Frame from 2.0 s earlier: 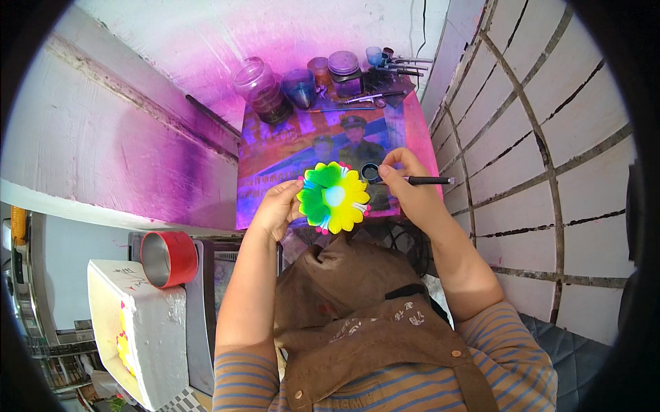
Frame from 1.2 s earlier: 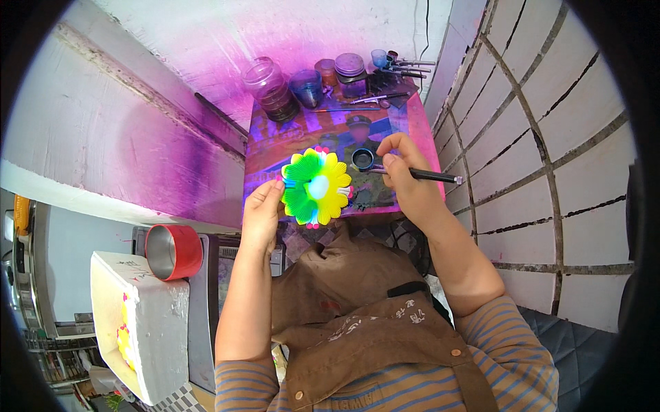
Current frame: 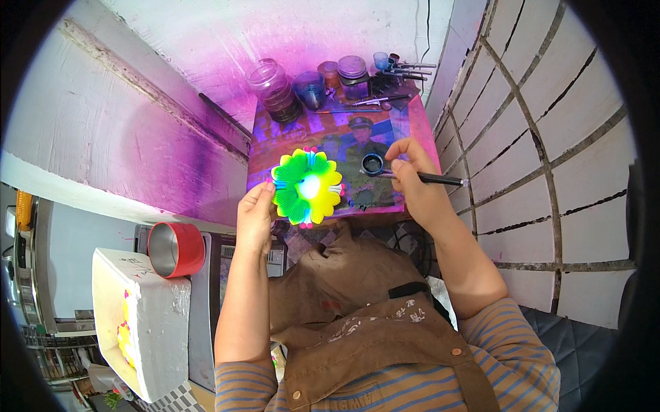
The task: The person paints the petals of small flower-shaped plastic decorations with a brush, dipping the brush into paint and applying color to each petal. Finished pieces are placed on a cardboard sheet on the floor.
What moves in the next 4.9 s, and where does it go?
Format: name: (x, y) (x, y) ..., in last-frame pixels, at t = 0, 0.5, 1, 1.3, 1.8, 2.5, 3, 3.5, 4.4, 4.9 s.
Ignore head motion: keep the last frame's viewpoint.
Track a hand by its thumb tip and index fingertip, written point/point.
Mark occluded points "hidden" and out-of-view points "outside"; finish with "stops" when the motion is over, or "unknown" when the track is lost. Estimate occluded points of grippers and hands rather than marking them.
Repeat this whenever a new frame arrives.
black-handled airbrush: (412, 176) (412, 178) (411, 174) (411, 177) (405, 179) (399, 167) (406, 168) (409, 177) (405, 173) (445, 143)
yellow-green flower decoration: (308, 187) (301, 184) (292, 180) (301, 187) (313, 192) (309, 186) (302, 183) (301, 183) (292, 181) (278, 319)
left hand: (269, 183)/(281, 185) (262, 185)/(274, 184) (257, 191)/(267, 185) (259, 193)/(279, 186) (277, 183)/(289, 186) (269, 188)/(284, 188) (263, 188)/(279, 188) (262, 189)/(278, 187) (250, 196)/(265, 190) (235, 366)/(242, 357)
right hand: (394, 163)/(391, 160) (396, 165)/(392, 162) (387, 161)/(389, 161) (389, 162)/(390, 165) (379, 167)/(382, 165) (377, 156)/(374, 156) (385, 158)/(382, 156) (390, 164)/(386, 160) (382, 158)/(381, 159) (441, 117)/(422, 115)

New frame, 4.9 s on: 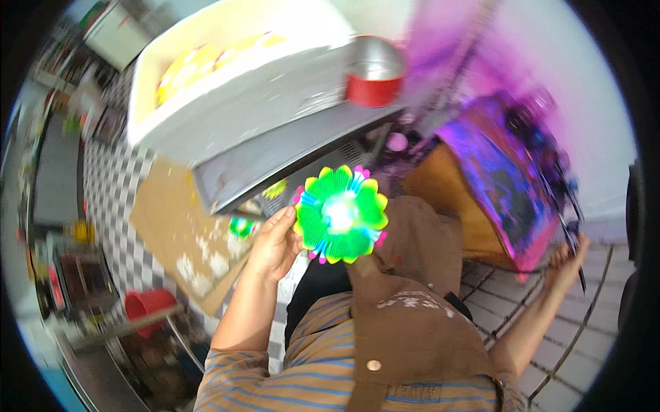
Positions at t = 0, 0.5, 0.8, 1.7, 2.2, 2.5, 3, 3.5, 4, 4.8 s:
black-handled airbrush: (572, 252) (601, 232) (608, 227) (611, 237) hidden hidden hidden (603, 137) hidden (583, 243)
yellow-green flower decoration: (340, 214) (248, 267) (229, 212) (229, 212) (230, 209) (230, 207) (231, 218) stops
yellow-green flower decoration: hidden hidden hidden hidden hidden hidden hidden hidden (190, 66) (178, 78)
paint-stained cardboard sheet: (191, 232) (191, 232) (191, 232) (191, 232) (191, 232) (191, 232) (207, 214) (210, 221) (203, 224) (203, 224)
left hand: (290, 211)/(307, 211) (225, 280)/(231, 274) (207, 248)/(217, 250) (213, 244)/(222, 246) (217, 227)/(229, 220) (215, 223)/(227, 216) (255, 260)/(259, 260) (258, 272)/(262, 271) (129, 174)/(125, 173) (180, 75)/(169, 47)
right hand: (587, 241)/(577, 228) (613, 215)/(600, 214) (618, 208)/(606, 207) (621, 226)/(610, 219) unknown

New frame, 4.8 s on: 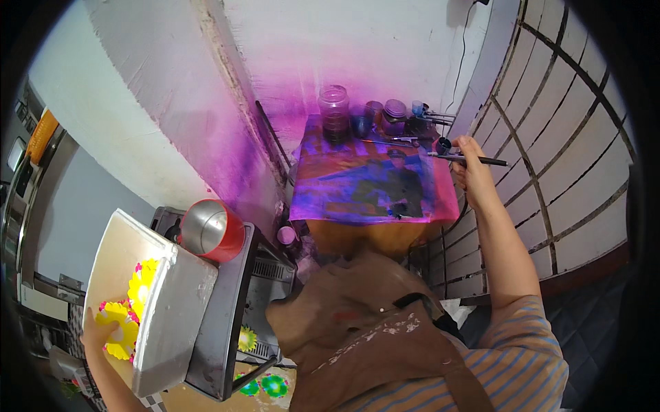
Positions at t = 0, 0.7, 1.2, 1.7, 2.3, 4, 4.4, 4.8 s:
black-handled airbrush: (464, 159) (457, 172) (457, 164) (479, 189) (465, 184) (455, 187) (456, 184) (452, 190)
yellow-green flower decoration: (117, 329) (114, 330) (119, 334) (49, 262) (379, 196) (354, 189) (345, 196) (354, 213)
left hand: (117, 329)/(91, 310) (99, 330)/(91, 317) (112, 326)/(105, 313) (63, 286)/(73, 274) (377, 204)/(370, 200) (353, 198)/(349, 196) (346, 204)/(330, 193) (341, 207)/(341, 206)
right hand: (462, 138)/(453, 145) (455, 155)/(448, 157) (455, 148)/(450, 154) (466, 172)/(464, 176) (450, 171)/(448, 173) (443, 176)/(440, 174) (443, 171)/(440, 172) (438, 179)/(435, 180)

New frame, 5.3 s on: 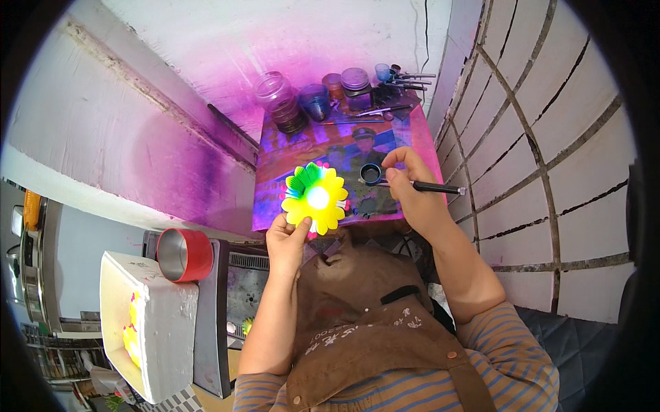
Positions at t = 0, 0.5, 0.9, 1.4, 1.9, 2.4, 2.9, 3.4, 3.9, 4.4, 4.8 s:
black-handled airbrush: (410, 185) (416, 185) (419, 191) (418, 193) (425, 183) (418, 187) (411, 185) (406, 179) (414, 183) (417, 188) (414, 190)
yellow-green flower decoration: (316, 198) (309, 197) (306, 196) (299, 195) (297, 193) (301, 195) (320, 198) (322, 195) (315, 197) (309, 194) (305, 192)
left hand: (308, 219)/(305, 212) (302, 219)/(298, 212) (299, 219)/(295, 212) (292, 218)/(289, 212) (295, 213)/(282, 205) (259, 205)/(275, 203) (290, 208)/(298, 205) (296, 215)/(303, 207) (290, 218)/(295, 207) (285, 217)/(290, 207) (281, 216)/(286, 206)
right hand: (387, 175)/(388, 170) (398, 174)/(394, 168) (400, 177)/(398, 172) (401, 180)/(398, 176) (402, 167)/(402, 169) (393, 173)/(395, 174) (386, 176)/(388, 173) (385, 168)/(384, 164) (396, 171)/(392, 166) (399, 175)/(395, 170) (397, 179)/(394, 174)

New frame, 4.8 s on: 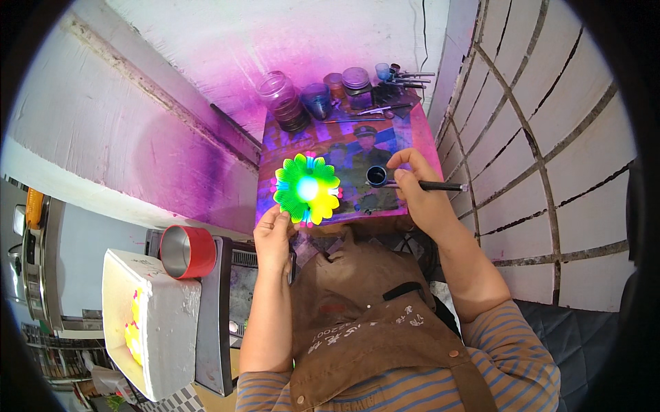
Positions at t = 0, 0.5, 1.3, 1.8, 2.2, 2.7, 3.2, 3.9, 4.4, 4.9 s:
black-handled airbrush: (415, 184) (423, 179) (412, 176) (414, 184) (416, 193) (418, 193) (431, 179) (448, 126) (453, 116) (451, 149)
yellow-green flower decoration: (307, 188) (310, 191) (316, 191) (307, 192) (302, 189) (296, 186) (249, 257) (311, 396) (288, 398) (288, 398)
left hand: (284, 212)/(288, 202) (284, 210)/(289, 201) (285, 203)/(294, 199) (276, 207)/(284, 201) (271, 205)/(279, 200) (266, 204)/(275, 198) (210, 297)/(219, 282) (315, 407)/(315, 403) (303, 405)/(310, 400) (125, 347)/(110, 340)
right hand: (397, 173)/(394, 169) (400, 163)/(402, 166) (391, 165)/(391, 163) (396, 174)/(392, 168) (400, 181)/(397, 176) (399, 184)/(397, 179) (425, 154)/(415, 158) (430, 104)/(427, 118) (428, 92)/(424, 107) (445, 127)/(433, 124)

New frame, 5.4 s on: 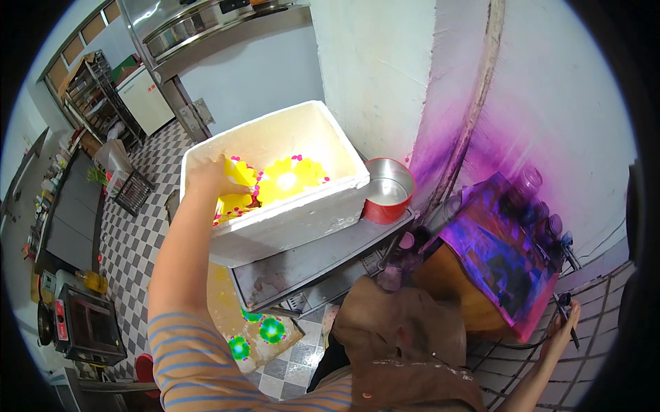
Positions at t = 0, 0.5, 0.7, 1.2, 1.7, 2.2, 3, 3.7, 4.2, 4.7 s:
black-handled airbrush: (566, 320) (559, 328) (555, 312) (552, 308) (551, 308) (550, 307) (539, 311) (544, 314) stops
yellow-green flower decoration: (235, 181) (362, 90) (484, 219) (503, 252) (494, 245) (484, 238) (488, 266) (490, 259) (489, 255) (479, 253)
left hand: (241, 193)/(216, 157) (322, 94)/(320, 85) (468, 216)/(466, 209) (495, 251)/(493, 250) (487, 245)/(484, 242) (477, 242)/(473, 233) (478, 268)/(475, 266) (479, 265)/(477, 262) (477, 262)/(474, 259) (472, 260)/(468, 249)
right hand: (578, 306)/(572, 301) (565, 313)/(562, 309) (557, 295)/(554, 295) (554, 291)/(553, 289) (552, 293)/(550, 289) (551, 291)/(549, 289) (539, 295)/(537, 295) (546, 300)/(545, 297) (542, 304)/(540, 300) (546, 300)/(541, 300)

